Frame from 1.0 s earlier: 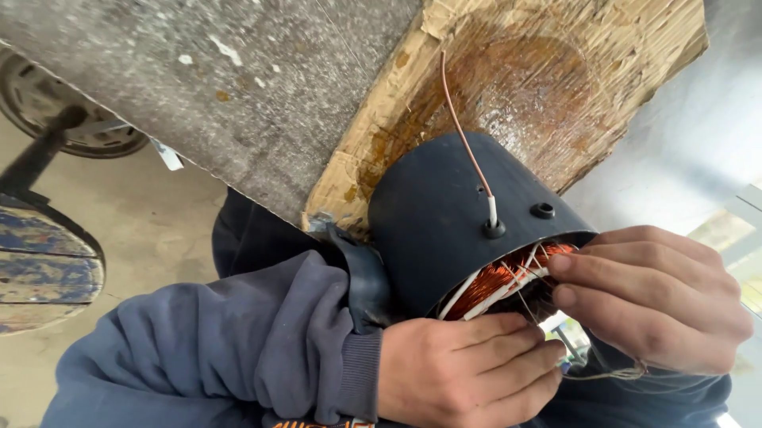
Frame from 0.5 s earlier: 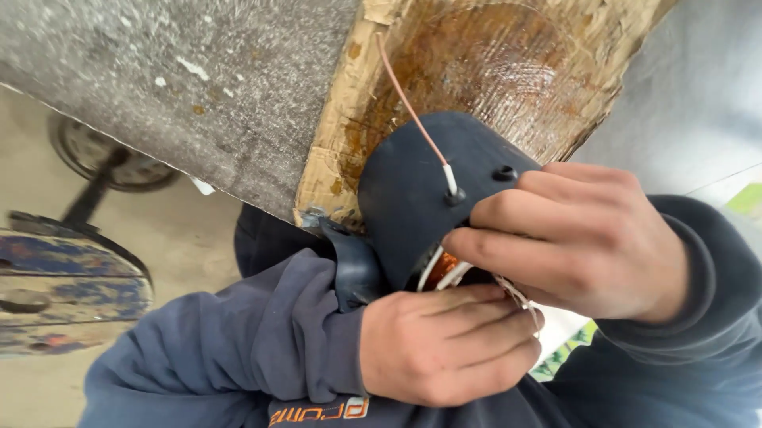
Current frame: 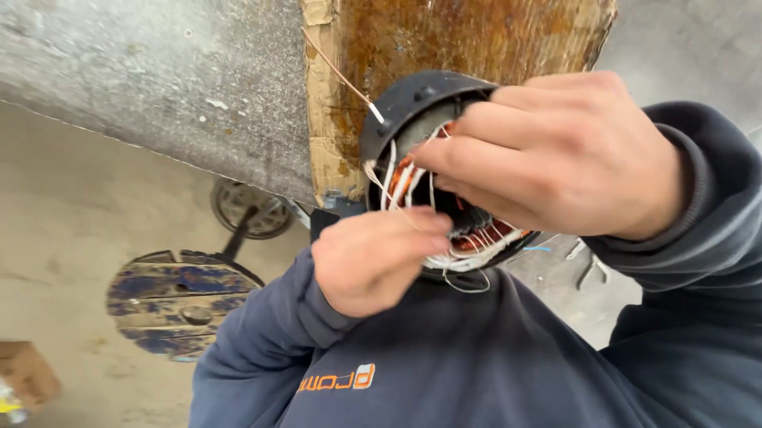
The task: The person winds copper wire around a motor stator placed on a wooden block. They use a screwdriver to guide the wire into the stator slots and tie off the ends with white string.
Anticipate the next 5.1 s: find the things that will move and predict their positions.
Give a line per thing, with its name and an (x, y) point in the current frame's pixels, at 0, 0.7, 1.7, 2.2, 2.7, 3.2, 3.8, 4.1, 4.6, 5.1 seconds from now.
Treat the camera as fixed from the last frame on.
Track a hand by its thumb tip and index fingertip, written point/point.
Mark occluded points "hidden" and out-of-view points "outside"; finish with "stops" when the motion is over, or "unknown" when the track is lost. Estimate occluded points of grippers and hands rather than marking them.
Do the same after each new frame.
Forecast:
white lacing string: (429, 193) (448, 178) (504, 225) (476, 194) (496, 222) (492, 222) (442, 190) (420, 176) (388, 155) (455, 191)
copper wire lacing needle: (383, 190) (405, 174) (541, 251) (538, 252) (535, 253) (547, 275) hidden hidden hidden hidden
left hand: (426, 256)/(450, 249) (368, 187)/(367, 160) (437, 184)/(443, 164) (434, 175)/(450, 176) (424, 183)/(446, 181) (429, 186)/(428, 176) (459, 300)/(466, 256) (410, 228)/(420, 205) (324, 148)/(356, 149) (379, 200)/(393, 185)
right hand: (456, 186)/(426, 151) (475, 209)/(482, 200) (557, 256)/(562, 251) (486, 242)/(485, 234) (542, 299)/(527, 291) (546, 323)/(546, 323) (461, 410)/(447, 426) (458, 278)/(425, 275) (567, 223)/(558, 214) (617, 229)/(612, 222)

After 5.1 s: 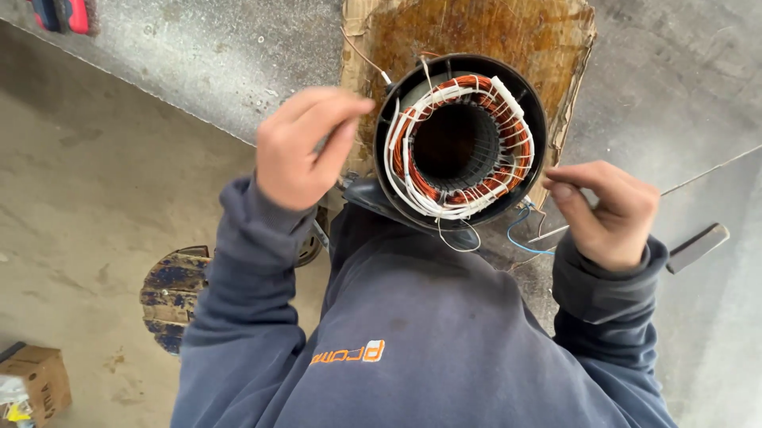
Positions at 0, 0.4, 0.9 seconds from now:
white lacing string: (411, 114) (412, 88) (380, 131)
left hand: (351, 120)/(360, 103) (405, 82)/(408, 66) (367, 132)/(360, 125)
right hand: (564, 180)/(558, 172) (515, 207)/(513, 196) (520, 211)/(520, 201)

